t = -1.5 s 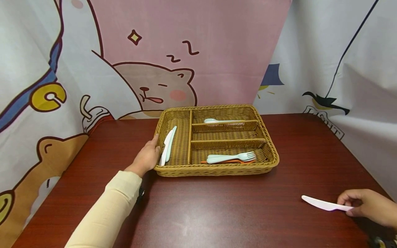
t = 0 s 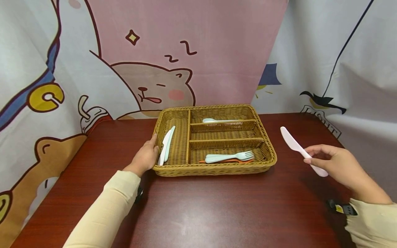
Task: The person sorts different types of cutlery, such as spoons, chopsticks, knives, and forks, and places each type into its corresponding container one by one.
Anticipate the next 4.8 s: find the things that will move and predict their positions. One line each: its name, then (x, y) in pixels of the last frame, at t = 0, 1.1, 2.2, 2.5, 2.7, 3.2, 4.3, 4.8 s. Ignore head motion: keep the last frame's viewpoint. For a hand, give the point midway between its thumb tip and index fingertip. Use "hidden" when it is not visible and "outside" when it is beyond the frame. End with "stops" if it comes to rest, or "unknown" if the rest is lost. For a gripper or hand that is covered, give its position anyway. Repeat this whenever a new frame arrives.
pale pink plastic knife: (303, 151) (235, 121) (190, 124) (180, 126) (174, 128) (166, 133) (166, 138) (165, 142)
right hand: (309, 158) (240, 128) (193, 129) (182, 130) (176, 132) (169, 135) (169, 138) (169, 142)

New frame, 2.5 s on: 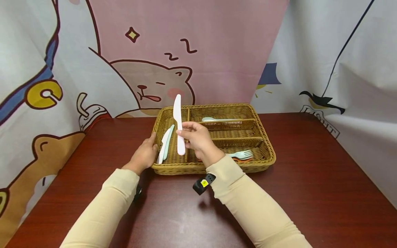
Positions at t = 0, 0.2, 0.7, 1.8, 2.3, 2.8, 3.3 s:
pale pink plastic knife: (179, 125) (174, 127) (166, 131) (165, 136) (164, 141) (164, 142) hidden
right hand: (182, 128) (175, 130) (168, 133) (168, 136) (168, 141) (168, 143) unknown

